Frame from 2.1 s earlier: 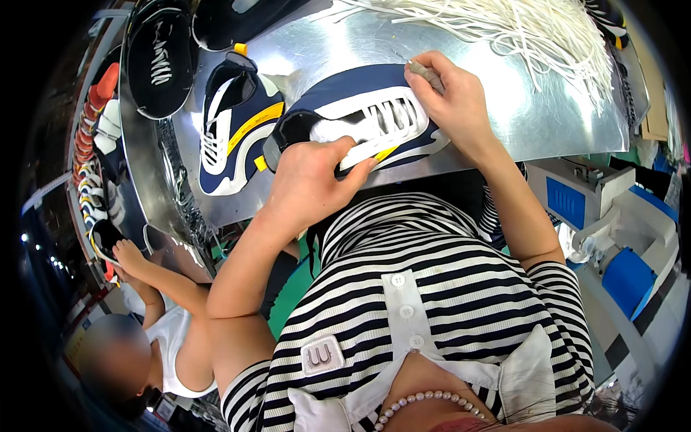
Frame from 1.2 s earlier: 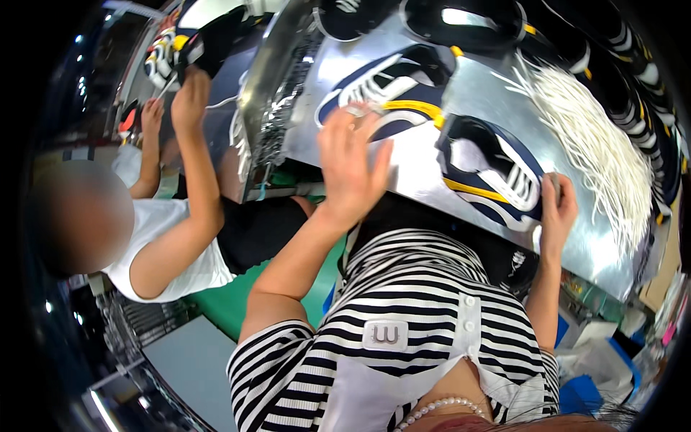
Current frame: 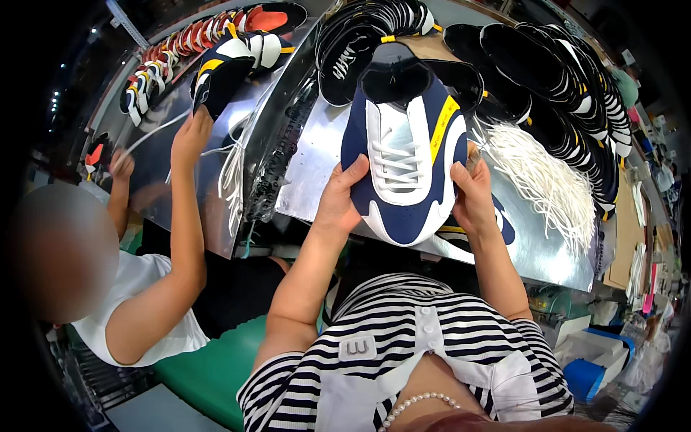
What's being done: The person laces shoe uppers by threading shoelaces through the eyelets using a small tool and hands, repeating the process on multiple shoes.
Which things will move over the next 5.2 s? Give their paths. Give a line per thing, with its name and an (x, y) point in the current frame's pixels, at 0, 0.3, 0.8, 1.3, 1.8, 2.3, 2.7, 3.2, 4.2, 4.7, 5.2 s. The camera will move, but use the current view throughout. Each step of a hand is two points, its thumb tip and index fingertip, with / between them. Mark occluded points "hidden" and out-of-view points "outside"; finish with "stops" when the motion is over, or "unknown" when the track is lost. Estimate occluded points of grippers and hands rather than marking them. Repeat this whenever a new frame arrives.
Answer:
navy, white and yellow shoe upper: (491, 225) (461, 211) (486, 203) (395, 163) (356, 75) (354, 69) (363, 63) stops
navy, white and yellow shoe upper: (405, 149) (346, 99) (344, 87) (375, 55) hidden hidden hidden hidden hidden hidden hidden
navy, white and yellow shoe upper: (457, 84) (457, 84) (457, 84) (457, 84) (457, 84) (457, 84) (457, 84) (457, 84) (457, 84) (424, 91) (444, 179)
white shoelace: hidden hidden hidden hidden hidden hidden hidden hidden hidden (504, 104) (475, 162)
small gray lacing tool: (473, 158) (482, 216) (519, 215) (495, 180) (481, 203) (470, 204) (475, 196) (474, 191) (509, 145) (527, 119) (498, 154)
left hand: (360, 156)/(376, 138) (360, 133)/(358, 112) (368, 80)/(363, 58) (379, 107)/(383, 89) (357, 38)/(377, 18) (378, 40)/(384, 10) outside (272, 240)/(250, 223) (448, 132)/(446, 109) (474, 90)/(463, 87) (400, 154)/(414, 146)
right hand: (450, 162)/(453, 157) (462, 211)/(472, 196) (492, 210)/(500, 200) (483, 166)/(471, 166) (469, 198)/(468, 199) (467, 200)/(465, 203) (465, 193)/(466, 193) (464, 189)/(466, 188) (497, 144)/(497, 137) (519, 115)/(518, 112) unknown

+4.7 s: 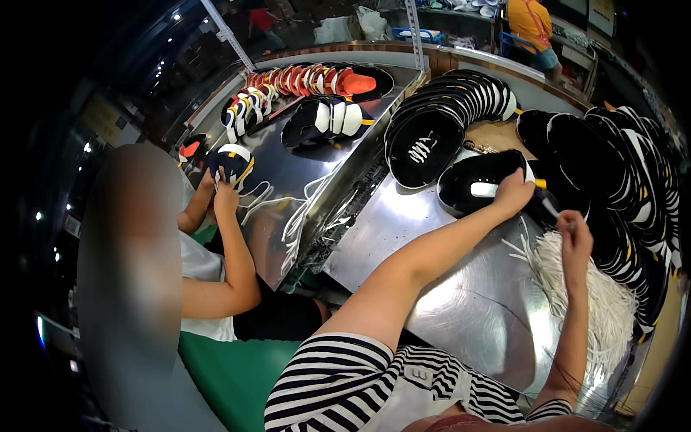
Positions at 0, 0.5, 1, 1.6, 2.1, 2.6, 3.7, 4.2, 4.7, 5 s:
navy, white and yellow shoe upper: (483, 181) (466, 280) (453, 269) (465, 276) (457, 284) (461, 286) (443, 281) (459, 277) (491, 268) (495, 218)
white shoelace: (551, 207) (506, 268) (456, 318) (456, 347) (462, 343) (465, 337) (457, 340) (455, 334) (451, 333) (470, 299)
small gray lacing tool: (571, 227) (533, 262) (493, 292) (494, 303) (494, 314) (490, 316) hidden (534, 289) hidden hidden
left hand: (530, 185)/(522, 180) (428, 251)/(445, 245) (446, 282)/(438, 265) (475, 265)/(480, 274) (474, 296)/(479, 298) (475, 297)/(475, 297) (466, 298)/(470, 301) (459, 307)/(462, 291) (473, 288)/(477, 277) (465, 249)/(470, 229)

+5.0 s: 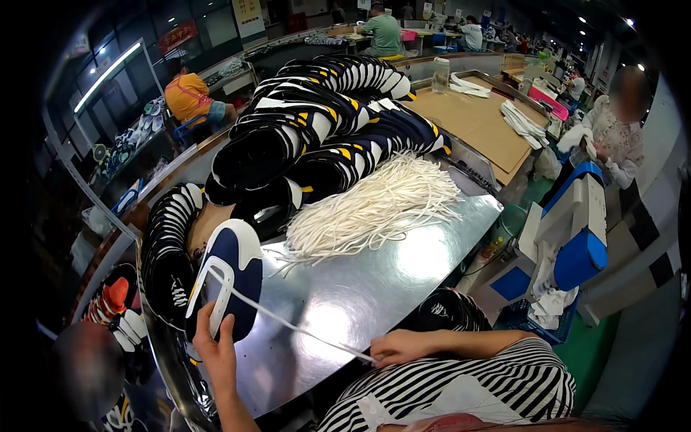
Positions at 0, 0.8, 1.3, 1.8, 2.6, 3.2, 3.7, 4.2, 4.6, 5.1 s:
navy, white and yellow shoe upper: (229, 281) (291, 329) (296, 326) (292, 335) (291, 324) (289, 332) (295, 322) (308, 313) (297, 310) (295, 325)
white shoelace: (297, 328) (327, 315) (321, 309) (313, 318) (341, 342) (330, 341) (320, 335) (297, 321) (320, 310) (322, 318)
small gray lacing tool: hidden (316, 290) hidden hidden (341, 289) (337, 288) (342, 288) (351, 278) (327, 294) (326, 301)
left hand: (231, 320)/(221, 308) (309, 330)/(300, 320) (312, 318)/(307, 323) (311, 331)/(306, 321) (303, 335)/(304, 331) (295, 333)/(295, 332) (254, 331)/(253, 330) (272, 340)/(270, 335) (306, 299)/(301, 293) (298, 304)/(309, 315)
right hand: (374, 367)/(376, 362) (305, 302)/(301, 297) (328, 313)/(332, 311) (328, 322)/(327, 316) (322, 307)/(328, 286) (323, 299)/(329, 288) (329, 299)/(334, 291) (340, 283)/(346, 279) (317, 305)/(312, 300) (311, 310)/(314, 294)

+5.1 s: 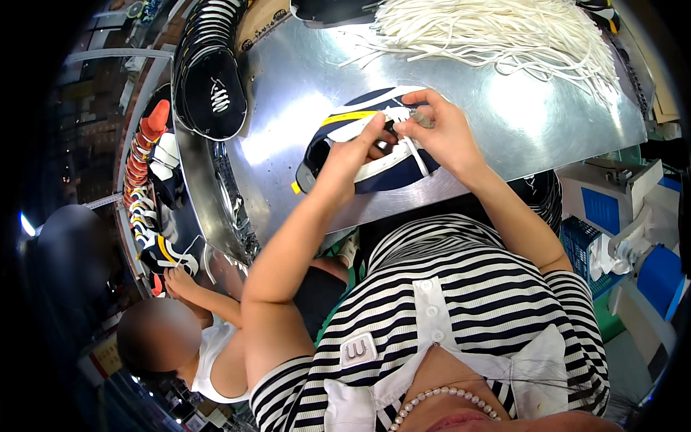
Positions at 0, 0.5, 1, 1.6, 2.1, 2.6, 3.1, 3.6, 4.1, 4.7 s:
navy, white and yellow shoe upper: (367, 143) (378, 141) (377, 140) (375, 143) (380, 148) (378, 147) (376, 144) (376, 143) (360, 151) (377, 157)
white shoelace: (408, 140) (413, 153) (404, 174) (408, 146) (408, 150) (373, 142) (393, 141) (398, 145) (389, 152) (395, 158)
small gray lacing tool: (421, 119) (430, 134) hidden hidden hidden hidden (426, 155) (404, 162) (457, 157) hidden
left hand: (380, 114)/(392, 130) (387, 133)/(383, 134) (393, 141)/(397, 141) (390, 139)/(380, 122) (387, 143)/(381, 127) (285, 198)/(274, 186) (386, 159)/(366, 148) (393, 166)/(379, 159) (382, 174)/(375, 175) (394, 186)/(386, 184)
right hand: (397, 126)/(406, 104) (414, 133)/(420, 124) (397, 135)/(404, 127) (400, 104)/(401, 97) (393, 105)/(399, 100) (397, 94)/(404, 89) (417, 160)/(418, 148) (407, 162)/(414, 158) (431, 166)/(436, 151) (392, 119)/(374, 105)

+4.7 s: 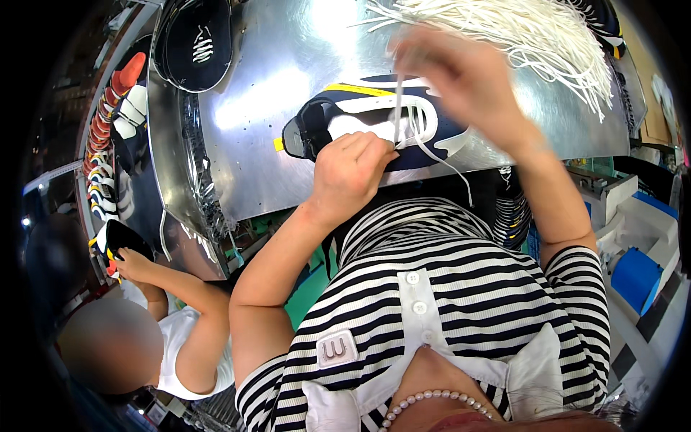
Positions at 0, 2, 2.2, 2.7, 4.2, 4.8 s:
navy, white and yellow shoe upper: (378, 122) (385, 111) (381, 112) (388, 104) (378, 85) (374, 93)
white shoelace: (408, 121) (412, 115) (411, 118) (415, 107) (416, 76) (406, 86)
small gray lacing tool: hidden (439, 93) (439, 91) (468, 111) (455, 80) (440, 90)
left hand: (390, 157)/(383, 152) (363, 108)/(358, 93) (351, 121)/(352, 99) (403, 148)/(387, 118) (399, 103)/(392, 87) (406, 112)/(386, 102)
right hand: (411, 79)/(396, 61) (428, 98)/(433, 87) (429, 96)/(433, 89) (446, 97)/(445, 94) (432, 84)/(428, 67) (423, 86)/(429, 69)

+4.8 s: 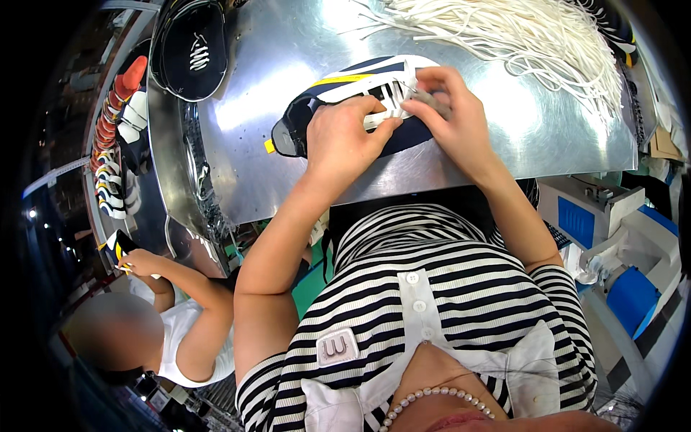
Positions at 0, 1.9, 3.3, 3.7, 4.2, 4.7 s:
navy, white and yellow shoe upper: (362, 106) (370, 134) (348, 141) stops
white shoelace: (395, 97) hidden (381, 142) (378, 144) (375, 139) (360, 136)
small gray lacing tool: (430, 102) hidden (413, 124) (411, 118) (407, 111) (382, 151)
left hand: (396, 124)/(375, 114) (384, 165)/(378, 151) (366, 129)/(340, 105) (364, 132)/(347, 106) (356, 128)/(321, 94) (360, 138)/(338, 99)

